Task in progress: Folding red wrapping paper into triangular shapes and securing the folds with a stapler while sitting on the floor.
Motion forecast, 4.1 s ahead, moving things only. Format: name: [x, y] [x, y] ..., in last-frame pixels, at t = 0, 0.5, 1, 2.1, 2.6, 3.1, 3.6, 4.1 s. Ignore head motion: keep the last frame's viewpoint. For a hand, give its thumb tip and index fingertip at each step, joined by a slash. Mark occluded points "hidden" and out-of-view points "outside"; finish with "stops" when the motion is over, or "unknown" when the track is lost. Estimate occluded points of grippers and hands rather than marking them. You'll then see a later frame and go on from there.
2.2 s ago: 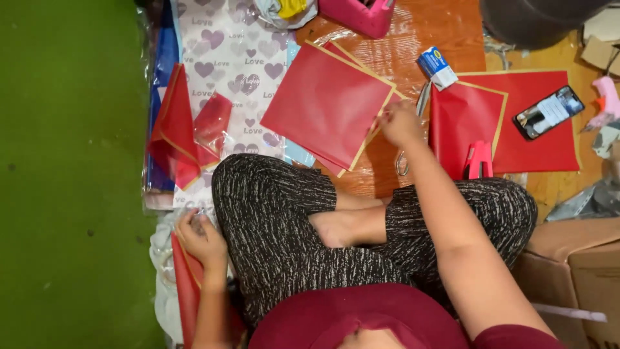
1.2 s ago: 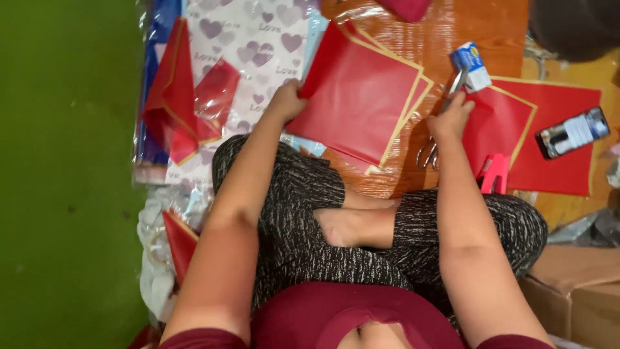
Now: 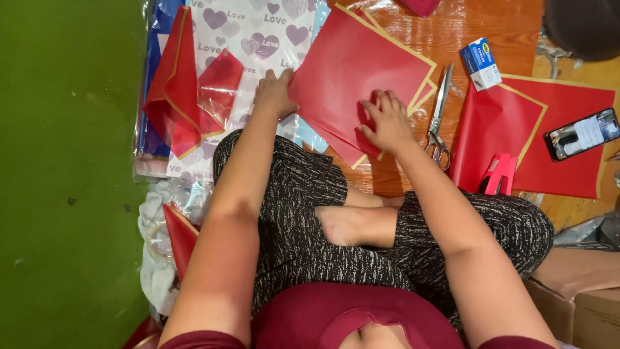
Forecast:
red gold-edged wrapping sheet: [356, 82] [351, 93] [354, 93] [367, 106] [367, 110] [370, 111] [371, 113] [360, 117]
left hand: [299, 108]/[290, 74] [284, 82]/[285, 81] [287, 82]/[284, 83] [344, 83]/[347, 56] [345, 82]/[350, 56] [347, 88]/[351, 49] [348, 91]/[351, 51] [346, 93]/[350, 54]
right hand: [361, 128]/[363, 105] [371, 109]/[381, 87] [376, 114]/[379, 91] [355, 117]/[356, 111] [380, 99]/[389, 97] [415, 102]/[426, 98] [423, 96]/[421, 95] [371, 132]/[366, 123]

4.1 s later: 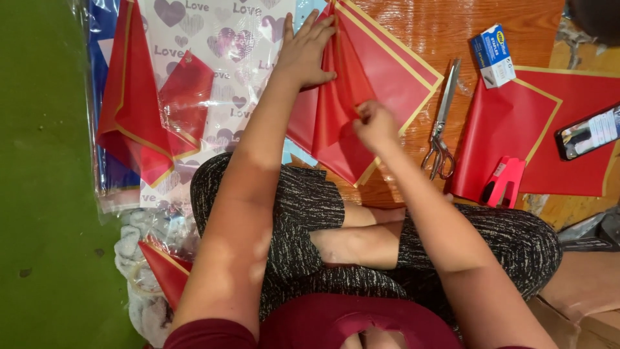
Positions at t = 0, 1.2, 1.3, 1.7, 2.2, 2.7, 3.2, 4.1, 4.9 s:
red gold-edged wrapping sheet: [349, 105] [341, 111] [340, 112] [341, 112] [348, 111] [358, 104] [359, 104] [342, 112] [335, 111]
left hand: [331, 75]/[334, 26] [327, 80]/[329, 24] [327, 78]/[329, 26] [336, 61]/[331, 17] [338, 55]/[329, 26] [333, 58]/[331, 36] [333, 60]/[332, 33] [330, 65]/[330, 14] [335, 52]/[329, 16]
right hand: [361, 124]/[355, 114] [343, 131]/[346, 132] [342, 133]/[346, 131] [340, 133]/[345, 130] [371, 124]/[377, 128] [413, 96]/[417, 97] [412, 94]/[415, 95] [355, 120]/[348, 124] [333, 129]/[337, 147]

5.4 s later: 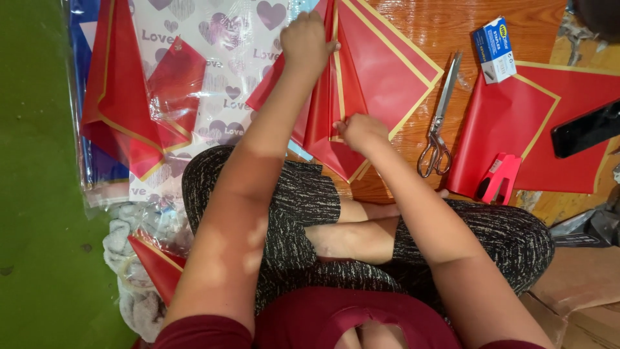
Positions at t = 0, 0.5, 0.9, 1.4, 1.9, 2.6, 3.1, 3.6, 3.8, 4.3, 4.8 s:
red gold-edged wrapping sheet: [336, 102] [344, 103] [408, 200] [427, 225] [426, 226] [424, 234] [417, 238] [414, 242] [414, 245] [425, 246] [420, 230]
left hand: [337, 43]/[313, 17] [355, 44]/[343, 19] [454, 176]/[472, 154] [465, 198]/[479, 180] [465, 202]/[479, 179] [510, 205]/[523, 195] [504, 205]/[519, 190] [495, 211]/[522, 201] [504, 217]/[528, 201] [507, 203]/[533, 185] [501, 194]/[520, 177]
right hand: [336, 122]/[349, 141] [354, 126]/[360, 135] [518, 143]/[524, 128] [554, 176]/[552, 147] [564, 166]/[551, 157] [556, 170]/[558, 153] [536, 165]/[561, 162] [557, 194]/[585, 177] [561, 185]/[612, 175] [557, 204]/[549, 179] [533, 179]/[544, 154]

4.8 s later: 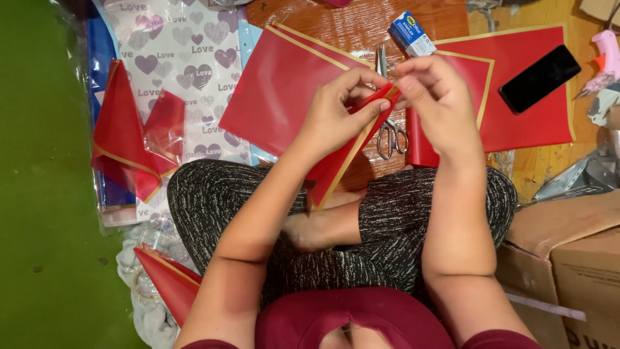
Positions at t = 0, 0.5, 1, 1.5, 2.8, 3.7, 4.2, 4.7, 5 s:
red gold-edged wrapping sheet: [341, 157] [325, 163] [325, 164] [331, 164] [343, 160] [326, 173] [316, 164] [202, 187] [88, 273]
pink stapler: hidden hidden hidden hidden [480, 45] [464, 79] [459, 73] [455, 72] [474, 81]
left hand: [383, 107]/[383, 88] [382, 112]/[388, 95] [381, 113]/[388, 96] [387, 118]/[390, 111] [373, 105]/[375, 84] [398, 120]/[385, 98] [398, 121]/[389, 106] [144, 140]/[138, 127] outside
right hand: [397, 88]/[397, 69] [407, 85]/[423, 65] [401, 97]/[402, 93] [397, 108]/[397, 96] [516, 46]/[499, 27] [508, 69]/[462, 51] [487, 52]/[460, 55] [435, 69]/[464, 56] [455, 87]/[489, 88]

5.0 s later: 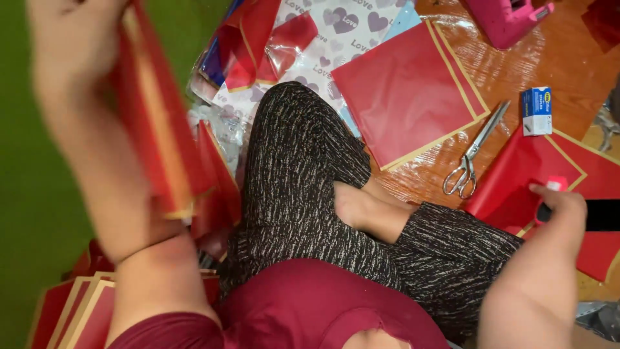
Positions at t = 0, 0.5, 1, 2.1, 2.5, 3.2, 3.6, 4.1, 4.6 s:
red gold-edged wrapping sheet: [160, 126] [212, 128] [213, 149] stops
red gold-edged wrapping sheet: [404, 95] [404, 95] [408, 110] [418, 110] [422, 111] [421, 122] [419, 126] [422, 129] [422, 130]
pink stapler: [552, 194] [542, 208] [559, 218] stops
left hand: [148, 5]/outside [229, 47]/[234, 28] [361, 98]/[354, 76] [372, 80]/[367, 78] [386, 79]/[384, 77] [422, 92]/[437, 72] [423, 89]/[437, 65] stops
right hand: [531, 187]/[555, 207] [529, 200]/[567, 214] [445, 133]/[454, 125] [415, 133]/[428, 116] [422, 130]/[432, 117] [428, 115]/[426, 110] [424, 121]/[437, 106] [459, 130]/[487, 122] [459, 134]/[477, 125]

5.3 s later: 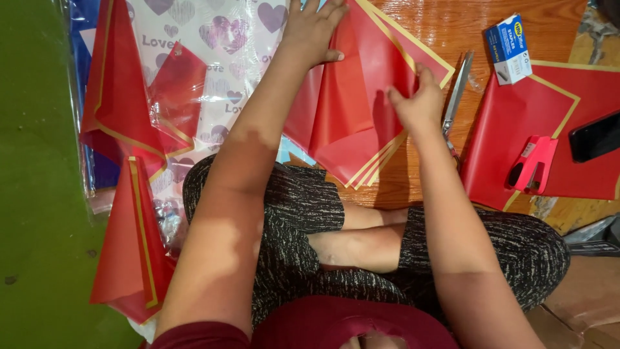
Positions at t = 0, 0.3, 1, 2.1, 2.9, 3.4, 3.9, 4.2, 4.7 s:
red gold-edged wrapping sheet: [360, 97] [361, 97] [365, 95] [352, 98] [348, 96] [346, 94] [347, 92] [362, 106] [408, 216]
left hand: [340, 55]/[342, 4] [340, 56]/outside [341, 55]/outside [339, 54]/outside [344, 30]/outside [342, 29]/outside [341, 27]/[335, 10] [384, 52]/[379, 9] [464, 187]/[502, 164]
right hand: [393, 92]/[418, 64] [407, 82]/[404, 84] [429, 70]/[425, 65] [364, 95]/[365, 95] [345, 108]/[351, 101] [336, 117]/[350, 131] [332, 114]/[348, 129] [408, 104]/[413, 90] [538, 165]/[543, 143]

